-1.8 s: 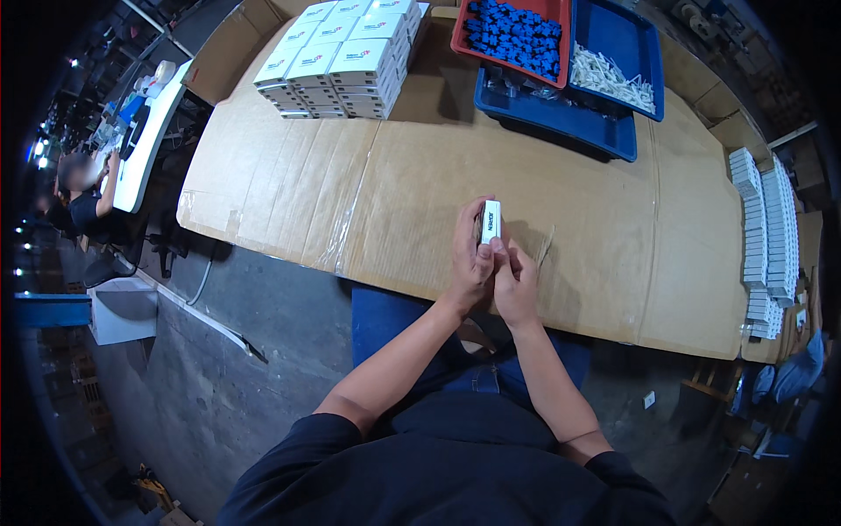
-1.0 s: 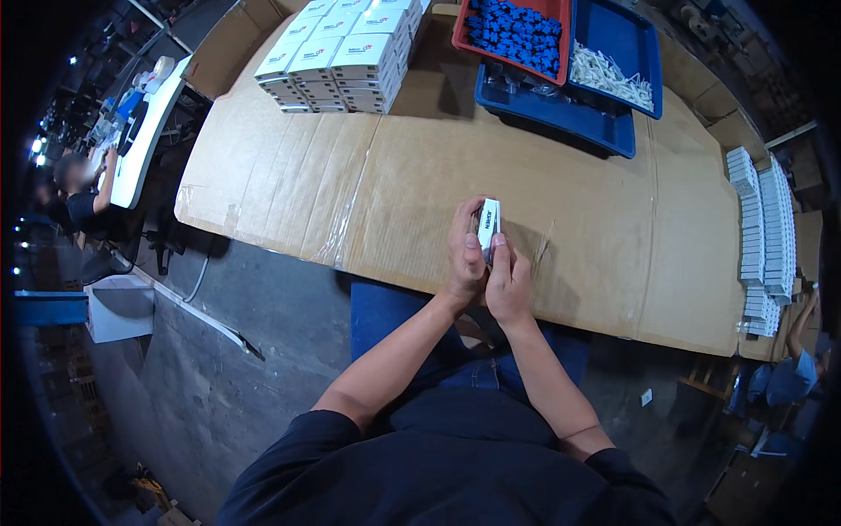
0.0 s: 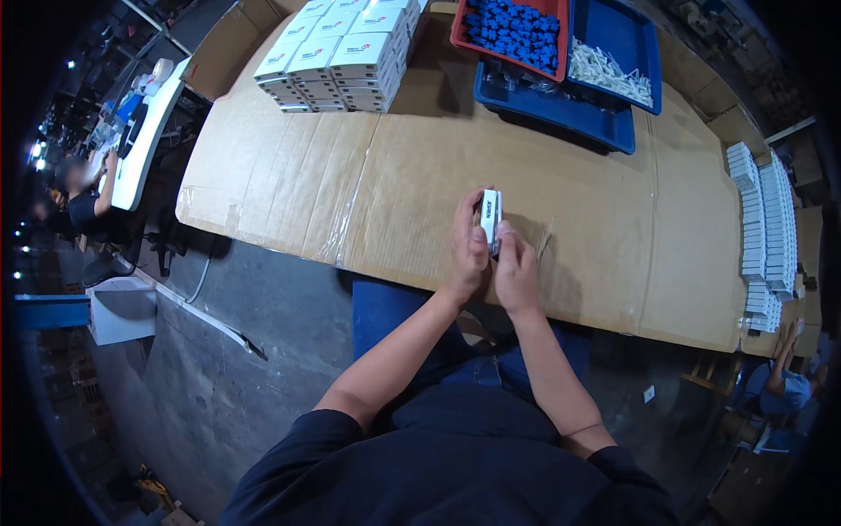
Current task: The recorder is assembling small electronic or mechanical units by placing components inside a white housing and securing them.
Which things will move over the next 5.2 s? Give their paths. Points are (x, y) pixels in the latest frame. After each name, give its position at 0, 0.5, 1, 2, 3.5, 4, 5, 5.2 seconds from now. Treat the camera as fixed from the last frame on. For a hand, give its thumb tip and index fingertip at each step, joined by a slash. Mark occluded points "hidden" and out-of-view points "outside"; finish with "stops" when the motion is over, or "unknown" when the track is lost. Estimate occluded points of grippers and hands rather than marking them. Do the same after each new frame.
white square housing base: (489, 218) (494, 236) (497, 246) (488, 211) (500, 212) (492, 214) (505, 221) (501, 224)
white square housing cover: (499, 217) (510, 232) (512, 245) (504, 215) (512, 214) (504, 214) (516, 223) (519, 228)
left hand: (478, 233)/(482, 191) (473, 205)/(511, 202) (480, 216)/(520, 227) (489, 205)/(498, 184) (503, 213)/(519, 221) (504, 220)/(489, 185) (505, 229)/(504, 194) (504, 233)/(502, 196)
right hand: (504, 227)/(487, 230) (503, 267)/(519, 209) (499, 277)/(514, 223) (509, 249)/(520, 215) (524, 241)/(524, 218) (523, 238)/(516, 215) (514, 254)/(519, 218) (515, 256)/(518, 220)

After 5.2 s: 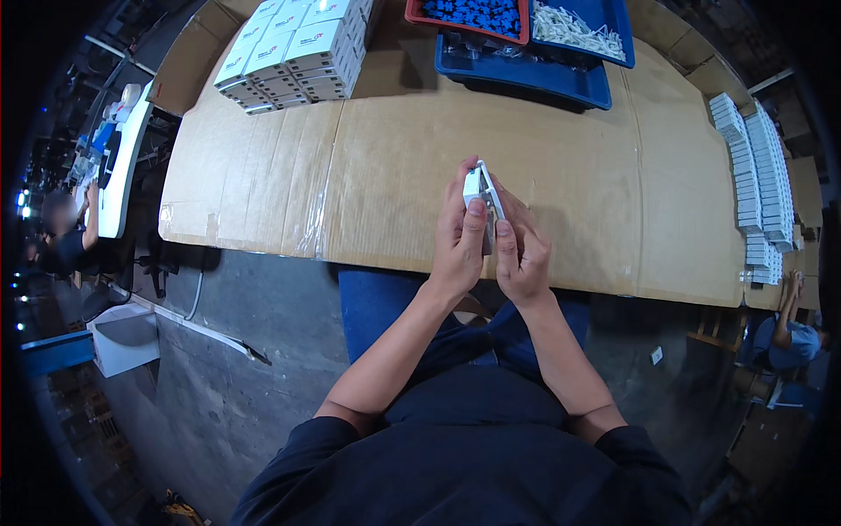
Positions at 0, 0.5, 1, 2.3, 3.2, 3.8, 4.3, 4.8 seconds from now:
white square housing base: (474, 193) (478, 210) (486, 210) (480, 207) (479, 231) (454, 196) stops
white square housing cover: (493, 195) (495, 217) (499, 211) (493, 209) (501, 233) (470, 199) stops
left hand: (477, 201)/(473, 164) (481, 228)/(481, 164) (493, 242)/(479, 171) (496, 243)/(473, 172) (463, 202)/(511, 208) (456, 194)/(467, 185) (461, 200)/(481, 207) (462, 202)/(449, 170)
right hand: (493, 224)/(492, 187) (515, 206)/(483, 206) (518, 200)/(488, 202) (498, 217)/(480, 211) (487, 269)/(501, 197) (485, 244)/(487, 198) (482, 230)/(483, 200) (492, 230)/(486, 197)

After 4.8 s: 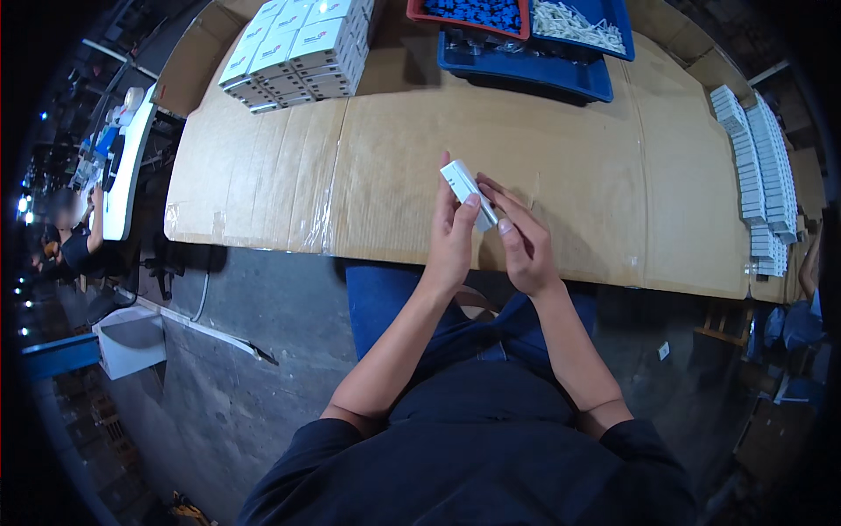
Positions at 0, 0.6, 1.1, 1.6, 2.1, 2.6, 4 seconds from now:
white square housing base: (464, 191) (504, 206) (490, 211) (483, 205) (478, 194) (478, 199) (468, 226)
white square housing cover: (478, 193) (513, 208) (501, 213) (495, 209) (488, 198) (489, 202) (484, 223)
left hand: (469, 193)/(455, 162) (475, 196)/(492, 184) (482, 192)/(510, 211) (479, 199)/(485, 185) (481, 201)/(467, 159) (491, 214)/(469, 163) (456, 253)/(464, 195)
right hand: (500, 220)/(493, 188) (504, 221)/(514, 173) (490, 235)/(503, 183) (507, 234)/(502, 182) (486, 235)/(489, 193) (515, 225)/(490, 193) (488, 238)/(477, 207)

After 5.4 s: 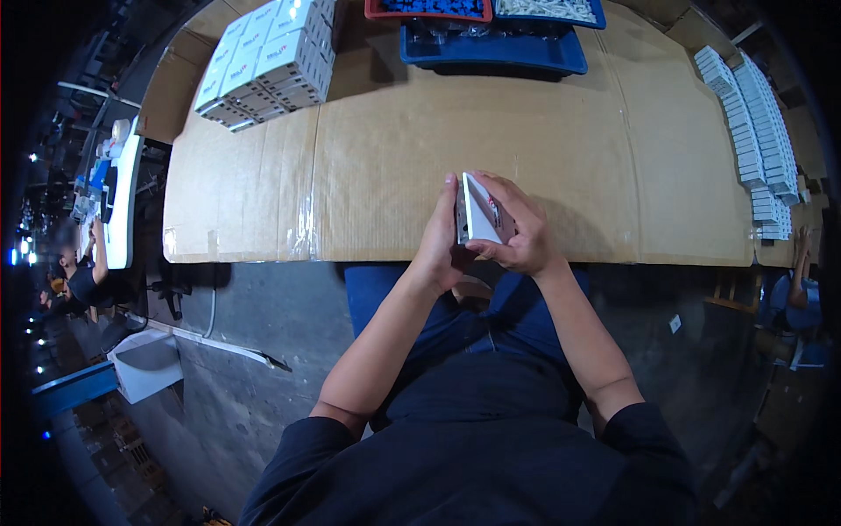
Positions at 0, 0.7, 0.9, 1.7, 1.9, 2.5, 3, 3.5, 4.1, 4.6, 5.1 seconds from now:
white square housing base: (463, 214) (439, 186) (455, 199) (458, 213) (460, 206) (451, 190) (421, 146) (426, 168) (442, 154) stops
white square housing cover: (485, 212) (453, 183) (468, 191) (472, 207) (474, 201) (506, 199) (508, 158) (524, 181) (510, 156) stops
left hand: (447, 176)/(488, 188) (447, 199)/(416, 150) (468, 224)/(443, 164) (448, 227)/(455, 184) (450, 218)/(457, 177) (426, 167)/(446, 143) (434, 175)/(419, 144) (453, 232)/(442, 193) (467, 221)/(460, 190) (469, 220)/(462, 192) (466, 212)/(454, 185)
right hand: (466, 249)/(479, 175) (471, 204)/(468, 175) (468, 197)/(461, 182) (472, 219)/(460, 206) (478, 212)/(464, 202) (523, 176)/(505, 180) (528, 164)/(534, 140) (532, 219)/(528, 196) (488, 86)/(488, 80) (412, 57)/(436, 52) (422, 52)/(440, 52)

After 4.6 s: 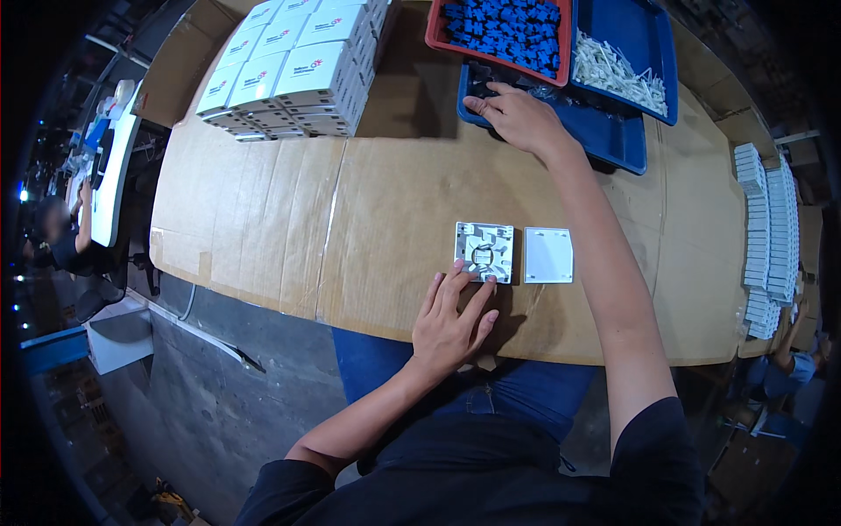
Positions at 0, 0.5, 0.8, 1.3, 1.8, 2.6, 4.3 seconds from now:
small clear plastic bag: hidden (490, 91) (513, 90) (538, 278) (517, 316) (511, 308) (518, 313)
left hand: (491, 311)/(491, 280) (490, 303)/(484, 272) (489, 302)/(482, 273) (524, 284)/(530, 262) (511, 297)/(509, 289) (458, 282)/(449, 270) (496, 301)/(506, 295)
right hand: (466, 104)/(489, 97) (477, 99)/(494, 99) (512, 94)/(515, 95) (554, 279)/(559, 271) (530, 302)/(520, 295) (520, 320)/(513, 319) (538, 319)/(545, 303)

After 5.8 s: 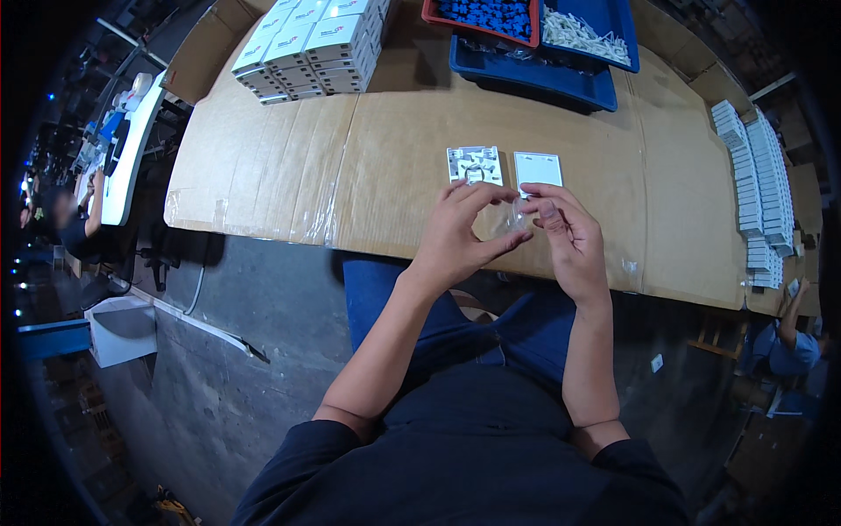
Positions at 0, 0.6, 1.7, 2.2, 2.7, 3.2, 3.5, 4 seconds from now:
small clear plastic bag: (515, 220) (529, 265) (527, 233) stops
left hand: (523, 236)/(515, 202) (525, 225)/(554, 244) (516, 200)/(537, 232) (512, 201)/(539, 239) (519, 196)/(546, 236) stops
right hand: (544, 203)/(533, 199) (600, 204)/(554, 251) (539, 233)/(534, 215) (616, 63)/(614, 59) (601, 36)/(600, 36) (600, 40)/(602, 40) (597, 39)/(599, 39) (602, 22)/(602, 25)

